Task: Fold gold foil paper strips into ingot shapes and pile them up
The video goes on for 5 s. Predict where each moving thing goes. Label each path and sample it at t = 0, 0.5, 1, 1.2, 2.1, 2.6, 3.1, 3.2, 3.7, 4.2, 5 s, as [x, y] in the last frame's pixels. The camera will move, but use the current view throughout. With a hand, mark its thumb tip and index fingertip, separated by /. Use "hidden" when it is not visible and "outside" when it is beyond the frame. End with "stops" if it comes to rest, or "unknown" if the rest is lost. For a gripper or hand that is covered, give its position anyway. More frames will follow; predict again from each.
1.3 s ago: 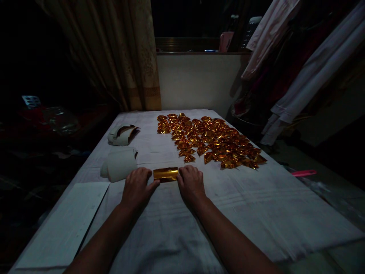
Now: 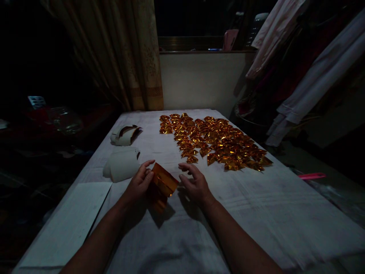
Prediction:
left hand: [154, 172]/[154, 162] [168, 173]/[172, 156] [165, 180]/[166, 181] [165, 198]/[167, 190] [158, 188]/[155, 192] [158, 187]/[154, 192] [157, 186]/[155, 183] [157, 187]/[155, 184] [161, 193]/[170, 187] [153, 202]/[159, 190] [157, 189]/[156, 182]
right hand: [182, 175]/[178, 167] [173, 184]/[170, 184] [171, 189]/[169, 190] [169, 191]/[168, 193] [177, 182]/[179, 186] [176, 180]/[180, 183] [168, 185]/[167, 177] [170, 183]/[167, 175] [177, 181]/[176, 170] [163, 198]/[158, 184] [176, 182]/[172, 176]

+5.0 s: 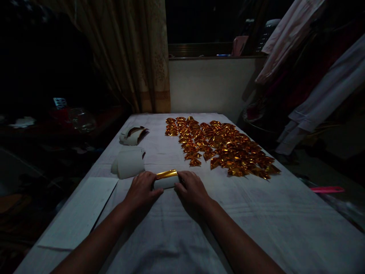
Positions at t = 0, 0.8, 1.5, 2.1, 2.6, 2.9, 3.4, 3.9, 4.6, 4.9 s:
gold foil paper sheet: [167, 180] [173, 180] [170, 180] [168, 183] [169, 181] [171, 183] [172, 183] [172, 183] [174, 181] [170, 180]
left hand: [159, 189]/[159, 182] [168, 176]/[165, 177] [163, 173]/[160, 168] [165, 176]/[162, 161] [165, 178]/[166, 170] [167, 193]/[171, 186] [169, 190]/[170, 183] [166, 184]/[166, 189] [169, 186]/[173, 183] [176, 195]/[182, 187]
right hand: [178, 183]/[175, 177] [185, 172]/[184, 176] [187, 179]/[183, 171] [175, 195]/[171, 182] [173, 192]/[171, 185] [173, 193]/[171, 185] [177, 190]/[174, 187] [178, 186]/[176, 189] [181, 182]/[180, 185] [181, 183]/[181, 184]

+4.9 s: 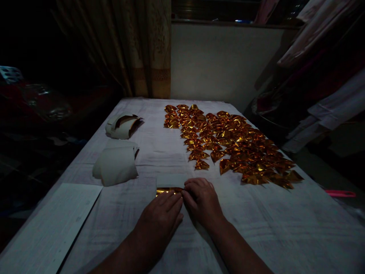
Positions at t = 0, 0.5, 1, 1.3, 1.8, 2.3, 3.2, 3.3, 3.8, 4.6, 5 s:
gold foil paper sheet: [171, 189] [171, 186] [171, 186] [172, 187] [172, 188] [171, 190] [167, 172] [166, 169] stops
left hand: [179, 213]/[186, 200] [178, 211]/[185, 195] [178, 212]/[185, 194] [178, 211]/[186, 195] [178, 211]/[186, 202] [158, 211]/[165, 201] [162, 192]/[164, 182] [164, 186]/[166, 177] [160, 184]/[164, 177] [162, 190]/[166, 174] [163, 191]/[166, 174]
right hand: [184, 191]/[184, 193] [185, 188]/[185, 191] [185, 186]/[186, 191] [185, 188]/[183, 188] [183, 188]/[182, 185] [186, 188]/[183, 183] [171, 186]/[174, 169] [169, 183]/[171, 166] [167, 186]/[169, 169] [166, 187]/[175, 168] [161, 191]/[167, 172]

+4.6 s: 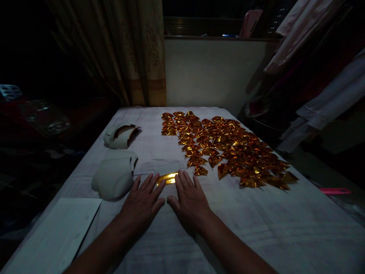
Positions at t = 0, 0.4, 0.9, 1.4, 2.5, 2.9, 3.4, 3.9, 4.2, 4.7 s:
left hand: [163, 199]/[165, 182] [163, 200]/[166, 182] [161, 195]/[164, 183] [162, 190]/[164, 185] [161, 189]/[161, 191] [161, 187]/[159, 191] [161, 185]/[158, 190] [161, 186]/[157, 190] [159, 186]/[158, 188] [162, 184]/[159, 185]
right hand: [166, 196]/[175, 176] [162, 200]/[166, 180] [167, 196]/[175, 179] [173, 192]/[175, 181] [169, 190]/[167, 189] [170, 186]/[170, 189] [171, 187]/[170, 188] [166, 186]/[169, 187] [172, 186]/[172, 187] [172, 186]/[173, 187]

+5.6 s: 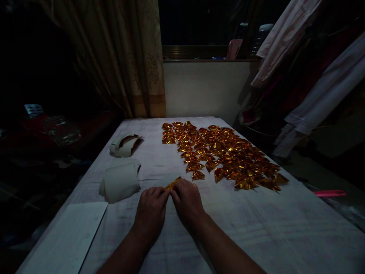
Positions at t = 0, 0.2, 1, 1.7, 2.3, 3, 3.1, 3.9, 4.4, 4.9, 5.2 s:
gold foil paper sheet: [171, 183] [172, 183] [173, 184] [173, 190] [170, 191] stops
left hand: [163, 199]/[170, 193] [163, 199]/[171, 192] [165, 198]/[171, 193] [166, 199]/[168, 192] [172, 208]/[175, 194] [172, 209]/[174, 192] [172, 208]/[174, 192] [174, 208]/[174, 193] [171, 209]/[175, 196] stops
right hand: [173, 190]/[173, 191] [175, 189]/[175, 191] [188, 190]/[181, 185] [173, 195]/[171, 194] [178, 196]/[176, 196] [178, 190]/[180, 192] [178, 190]/[180, 192] [178, 188]/[180, 190] [180, 186]/[179, 188] [177, 184]/[179, 187] [173, 186]/[179, 187]

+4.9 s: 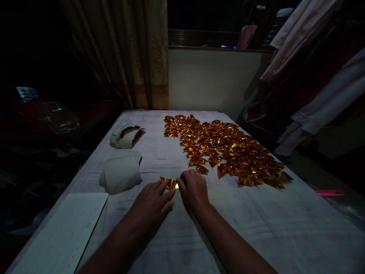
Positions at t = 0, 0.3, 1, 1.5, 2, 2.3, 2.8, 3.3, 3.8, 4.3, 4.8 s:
gold foil paper sheet: [171, 183] [170, 183] [171, 183] [173, 185] [171, 185] [172, 187] [172, 188] [175, 192] [175, 187] stops
left hand: [170, 203]/[176, 192] [171, 202]/[176, 192] [167, 199]/[175, 192] [168, 192]/[175, 185] [164, 188]/[167, 184] [166, 190]/[167, 187] [167, 191]/[168, 189] [169, 193]/[168, 195] [167, 190]/[167, 190] [167, 187]/[167, 182] [166, 188]/[166, 183]
right hand: [179, 178]/[181, 181] [175, 179]/[181, 180] [180, 191]/[174, 188] [176, 193]/[173, 186] [175, 190]/[175, 187] [174, 192]/[175, 188] [174, 190]/[176, 189] [183, 189]/[179, 189] [184, 185]/[183, 188] stops

